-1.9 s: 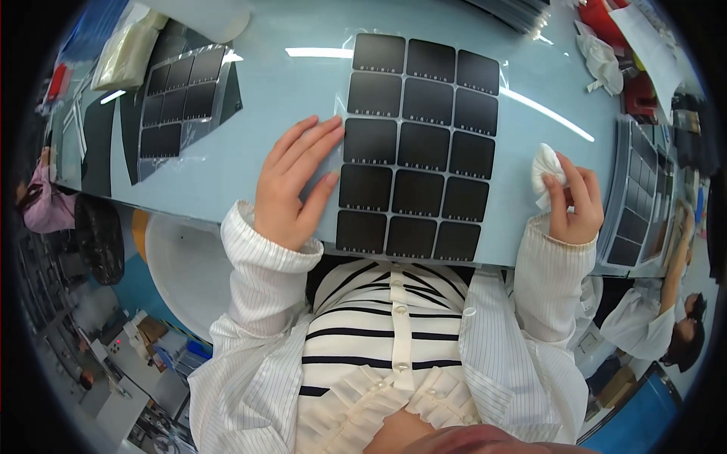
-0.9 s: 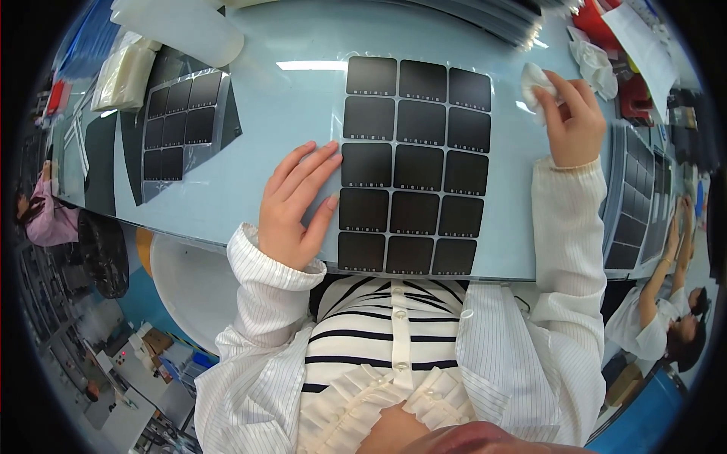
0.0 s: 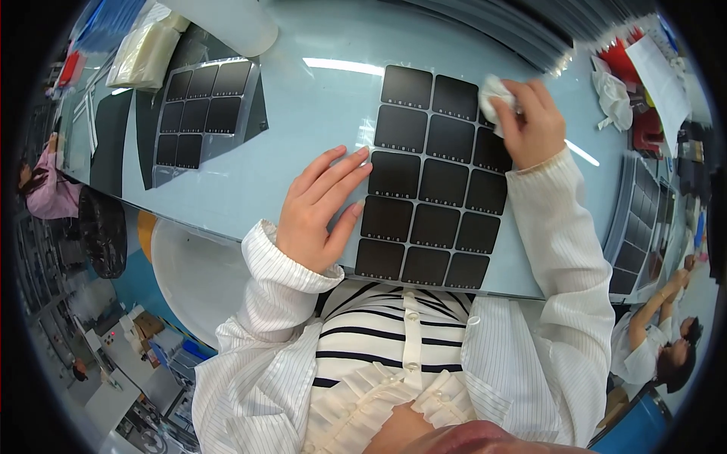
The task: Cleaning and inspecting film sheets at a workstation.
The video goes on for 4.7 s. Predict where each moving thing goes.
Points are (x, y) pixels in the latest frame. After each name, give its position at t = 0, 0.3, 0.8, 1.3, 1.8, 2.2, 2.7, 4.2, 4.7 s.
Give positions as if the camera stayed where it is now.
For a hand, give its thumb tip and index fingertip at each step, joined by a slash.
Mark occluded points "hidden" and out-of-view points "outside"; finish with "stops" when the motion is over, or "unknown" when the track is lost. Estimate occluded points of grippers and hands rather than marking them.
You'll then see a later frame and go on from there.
clear sheet of black film panels: (443, 183) (443, 183) (443, 183) (443, 183) (443, 183) (443, 183) (443, 183) (648, 257) (631, 227)
crumpled white wiping cloth: (494, 98) (406, 68) (402, 87) (402, 67) (498, 103) (400, 87) (583, 164) stops
left hand: (351, 204)/(367, 168) (352, 205)/(368, 169) (350, 205)/(366, 169) (351, 203)/(367, 167) (349, 206)/(367, 168) (349, 203)/(367, 168) (353, 202)/(370, 168) (333, 192)/(344, 163) (330, 193)/(342, 171)
right hand: (500, 97)/(506, 85) (419, 71)/(420, 57) (425, 87)/(412, 74) (420, 71)/(406, 59) (519, 112)/(502, 95) (421, 84)/(397, 77) (594, 183)/(598, 153) (627, 306)/(626, 311) (628, 280)/(628, 279)

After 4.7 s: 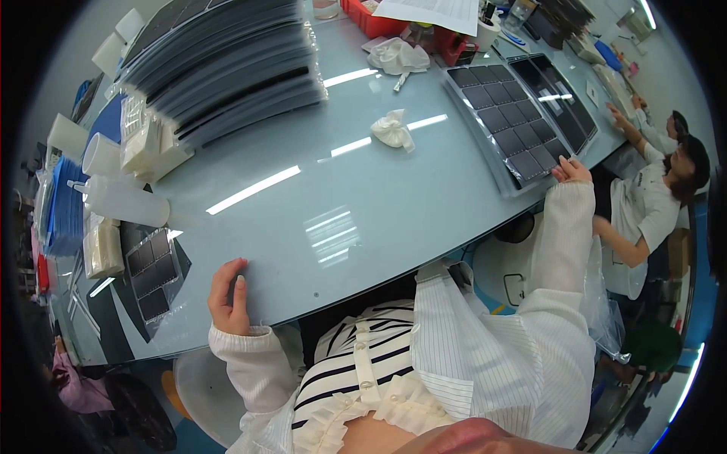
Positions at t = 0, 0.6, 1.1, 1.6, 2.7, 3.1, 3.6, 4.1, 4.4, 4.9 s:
clear sheet of black film panels: (182, 16) (182, 16) (182, 26) (184, 41) (236, 222) (310, 237) (317, 262) (317, 265) (316, 268) (306, 273)
left hand: (240, 281)/(241, 264) (241, 278)/(242, 262) (242, 280)/(243, 265) (243, 274)/(243, 260) (167, 291)/(216, 209) (263, 281)/(228, 230) (263, 314)/(237, 255) (266, 311)/(224, 261) (267, 310)/(227, 263) (253, 319)/(213, 276)
right hand: (560, 156)/(565, 156) (571, 152)/(588, 156) outside (250, 43)/(238, 32) (300, 297)/(290, 305) (370, 292)/(359, 231) (411, 214)/(405, 211) (435, 219)/(433, 217) (440, 216)/(436, 213) (428, 230)/(427, 225)

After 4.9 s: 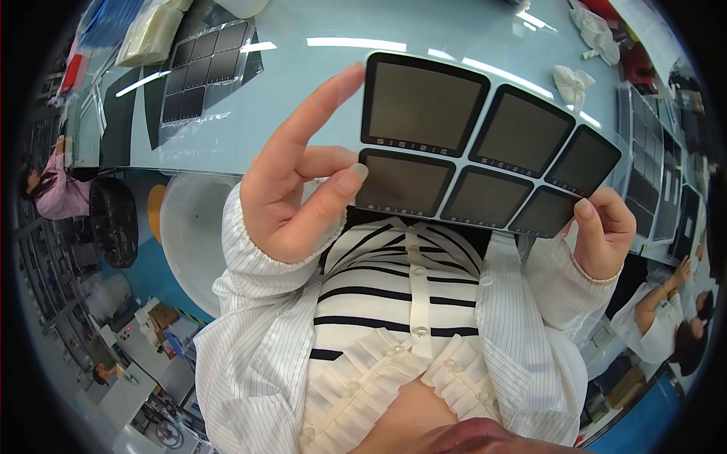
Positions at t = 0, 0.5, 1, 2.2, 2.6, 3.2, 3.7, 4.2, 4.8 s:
clear sheet of black film panels: (483, 165) (457, 166) (438, 158) (479, 137) (510, 146) (528, 149) (540, 147) (526, 128) (537, 168)
left hand: (343, 176)/(327, 84) (299, 174)/(278, 90) (282, 173)/(252, 83) (347, 169)/(321, 191) (389, 194)/(393, 184) (411, 205)/(416, 192) (409, 190)/(396, 197) (405, 173)/(417, 175) (419, 205)/(438, 196)
right hand: (580, 208)/(576, 201) (561, 208)/(559, 205) (553, 206)/(551, 201) (617, 154)/(617, 124) (631, 165)/(631, 133) (637, 162)/(633, 133) (663, 140)/(660, 111) (640, 120)/(634, 111) (641, 154)/(636, 148)

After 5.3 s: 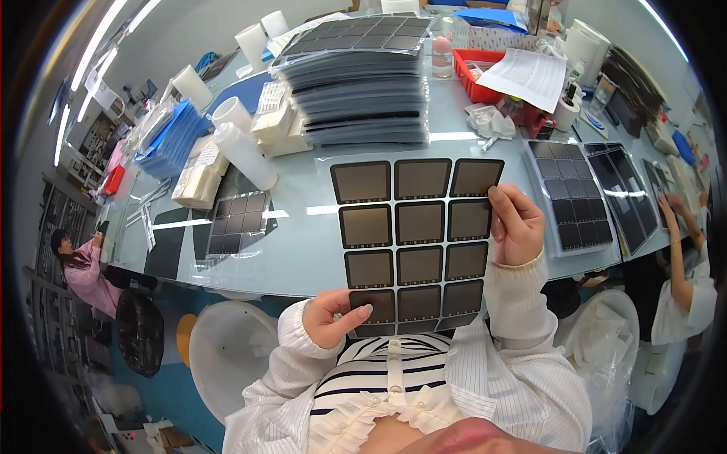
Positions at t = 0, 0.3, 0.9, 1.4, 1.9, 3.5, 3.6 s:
clear sheet of black film panels: (418, 252) (420, 244) (427, 225) (430, 220) (423, 217) (393, 233) (394, 232)
left hand: (365, 309)/(379, 303) (366, 307)/(376, 304) (375, 291)/(388, 287) (383, 295)/(392, 289) (372, 292)/(382, 285) (349, 299)/(355, 298) (348, 298)/(353, 299)
right hand: (495, 193)/(489, 191) (495, 188)/(491, 185) (500, 171)/(493, 162) (507, 165)/(500, 155) (509, 154)/(497, 142) (501, 151)/(485, 133) (503, 151)/(488, 132)

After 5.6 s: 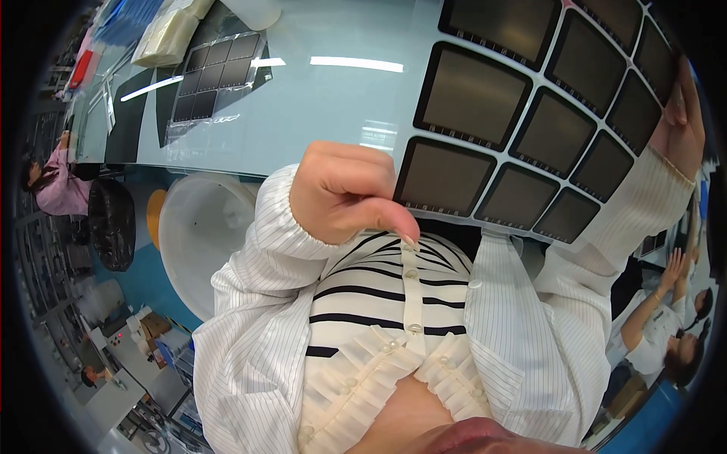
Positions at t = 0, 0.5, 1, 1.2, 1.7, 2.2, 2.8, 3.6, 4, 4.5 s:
clear sheet of black film panels: (551, 119) (571, 85) (490, 80) (425, 68) (456, 30) (426, 22) (483, 47) (449, 2) (397, 15) (377, 24)
single black film panel: (444, 177) (457, 134) (372, 162) (271, 230) (319, 79) (309, 57) (328, 117) (401, 126) (395, 136) (371, 134)
single black film panel: hidden hidden hidden hidden hidden hidden hidden (455, 64) (433, 89) (402, 133)
left hand: (413, 237)/(370, 212) (419, 201)/(379, 180) (340, 167)/(370, 162) (297, 235)/(319, 226) (269, 96)/(296, 65) (247, 62)/(308, 39) (330, 121)/(353, 81) (413, 80)/(438, 94) (431, 103)/(432, 120) (422, 134)/(418, 131)

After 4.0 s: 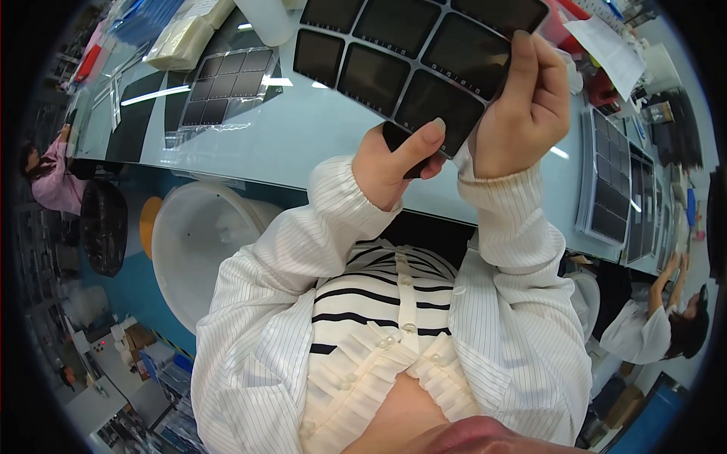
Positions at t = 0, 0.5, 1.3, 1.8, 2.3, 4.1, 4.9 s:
clear sheet of black film panels: (415, 45) (394, 51) (493, 51) (456, 79) (440, 81) hidden (446, 133)
single black film panel: (406, 150) (383, 148) (359, 181) (335, 172) (305, 162) (307, 162) (314, 180)
single black film panel: (438, 110) (410, 148) (383, 151) (350, 151) (310, 154) (312, 153) (319, 177)
left hand: (438, 121)/(436, 137) (428, 149)/(422, 148) (379, 158)/(399, 157) (301, 103)/(332, 96) (312, 119)/(310, 151) (295, 117)/(310, 152) (319, 149)/(328, 169)
right hand: (526, 48)/(524, 38) (495, 33)/(481, 30) (624, 38)/(618, 32) (625, 22)/(608, 10) (628, 25)/(618, 7) unknown

